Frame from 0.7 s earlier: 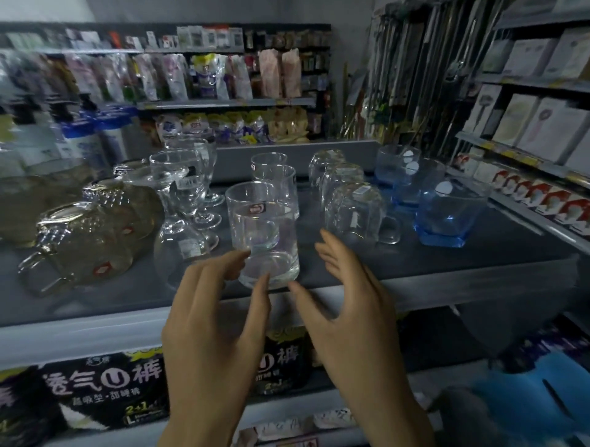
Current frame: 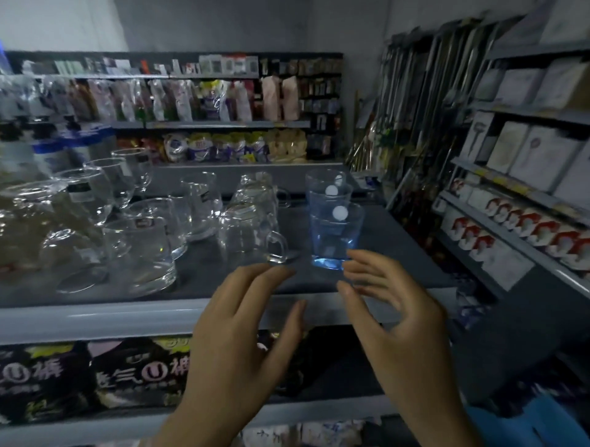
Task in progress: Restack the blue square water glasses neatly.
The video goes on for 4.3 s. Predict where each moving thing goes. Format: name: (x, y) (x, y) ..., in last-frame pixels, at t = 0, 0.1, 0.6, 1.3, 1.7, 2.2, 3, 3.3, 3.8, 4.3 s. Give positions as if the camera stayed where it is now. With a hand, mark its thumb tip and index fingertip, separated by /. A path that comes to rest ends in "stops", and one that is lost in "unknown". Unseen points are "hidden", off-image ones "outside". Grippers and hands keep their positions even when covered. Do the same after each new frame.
blue square water glass: (325, 181) (325, 181) (325, 181) (329, 182) (328, 181) (344, 147) (332, 140) (338, 151) (323, 174) (320, 187)
blue square water glass: (329, 199) (329, 199) (329, 199) (329, 199) (329, 199) (329, 199) (329, 199) (329, 199) (329, 197) (360, 202)
left hand: (300, 304)/(295, 271) (321, 294)/(310, 254) (350, 157)/(344, 145) (324, 165)/(320, 166) (316, 170)/(317, 166) (335, 138)/(316, 138) (345, 147)/(326, 110) (346, 153)/(327, 131) (334, 178)/(314, 162) (329, 186)/(317, 168)
right hand: (341, 288)/(344, 255) (361, 281)/(364, 252) (356, 160)/(356, 158) (335, 168)/(342, 183) (347, 175)/(343, 185) (364, 156)/(360, 160) (336, 169)/(333, 128) (326, 172)/(332, 157) (334, 186)/(343, 187) (361, 180)/(368, 180)

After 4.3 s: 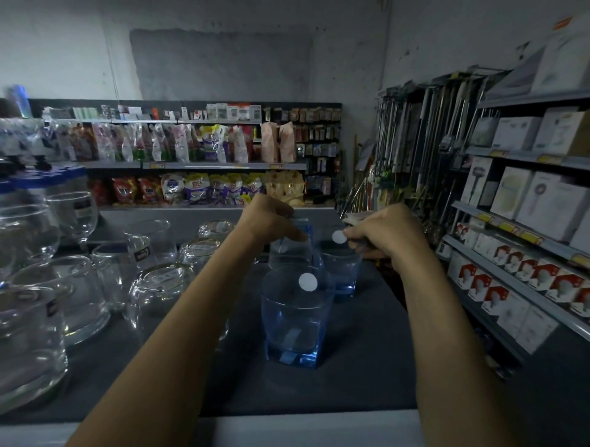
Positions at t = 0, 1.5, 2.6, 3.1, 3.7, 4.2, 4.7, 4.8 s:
blue square water glass: (291, 241) (303, 250) (304, 239) stops
blue square water glass: (339, 263) (357, 213) (319, 178) (316, 182) (315, 209) (305, 250) (304, 263) (304, 260)
left hand: (304, 240)/(291, 217) (313, 224)/(299, 202) (304, 164)/(295, 178) (299, 141)/(302, 167) (314, 195)/(301, 185) (306, 240)/(297, 227) (305, 252)/(300, 237) (304, 230)/(295, 227)
right hand: (341, 234)/(350, 234) (382, 185)/(381, 204) (307, 193)/(333, 140) (303, 210)/(326, 158) (313, 217)/(321, 188) (311, 264)/(312, 222) (317, 278)/(312, 237) (324, 258)/(317, 222)

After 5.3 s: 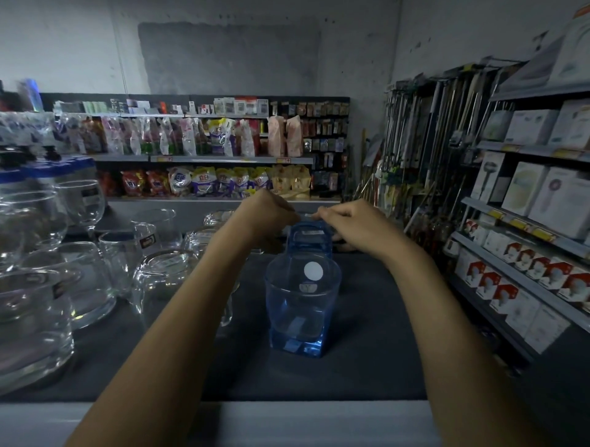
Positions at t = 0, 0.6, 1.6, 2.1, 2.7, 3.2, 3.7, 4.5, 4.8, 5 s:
left hand: (297, 217)/(298, 216) (303, 217)/(301, 210) (313, 232)/(297, 239) (304, 223)/(299, 231) (312, 225)/(295, 238) (309, 226)/(297, 236) (305, 215)/(297, 229) (320, 233)/(299, 240) (322, 240)/(309, 236) (316, 247)/(309, 229)
right hand: (316, 206)/(309, 220) (320, 206)/(330, 226) (321, 231)/(338, 240) (330, 227)/(328, 230) (324, 231)/(332, 232) (321, 230)/(331, 229) (336, 211)/(328, 218) (322, 234)/(323, 217) (323, 233)/(327, 223) (320, 236)/(326, 227)

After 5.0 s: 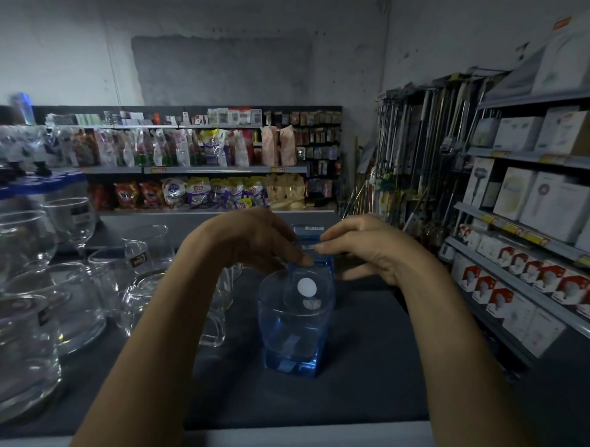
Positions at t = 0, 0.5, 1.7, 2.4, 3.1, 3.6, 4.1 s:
blue square water glass: (295, 323) (295, 323) (326, 295) (319, 321) (313, 320) stops
left hand: (309, 262)/(302, 243) (311, 235)/(296, 225) (320, 304)/(302, 262) (323, 383)/(303, 321) (302, 251)/(303, 246) (297, 255)/(315, 248) (297, 254)/(308, 246)
right hand: (313, 250)/(319, 241) (323, 227)/(329, 224) (350, 349)/(362, 269) (319, 343)/(331, 266) (345, 249)/(321, 242) (342, 257)/(325, 241) (343, 257)/(330, 235)

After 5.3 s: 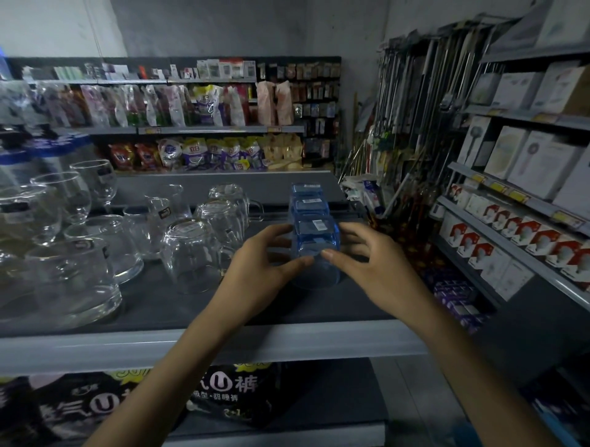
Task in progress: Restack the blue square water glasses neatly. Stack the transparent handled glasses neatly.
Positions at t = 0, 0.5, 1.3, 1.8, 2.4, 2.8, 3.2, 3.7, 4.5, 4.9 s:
left hand: (309, 259)/(294, 224) (320, 240)/(302, 198) (314, 251)/(311, 211) (311, 253)/(302, 209) (208, 263)/(185, 210) (202, 277)/(183, 217) (219, 282)/(215, 234) (313, 257)/(312, 214) (272, 245)/(279, 208) (201, 173)/(206, 159)
right hand: (325, 252)/(328, 223) (322, 235)/(323, 197) (329, 255)/(325, 212) (327, 264)/(322, 216) (212, 261)/(215, 211) (209, 278)/(202, 226) (282, 247)/(278, 209) (322, 252)/(323, 217) (311, 241)/(320, 203) (222, 186)/(218, 170)

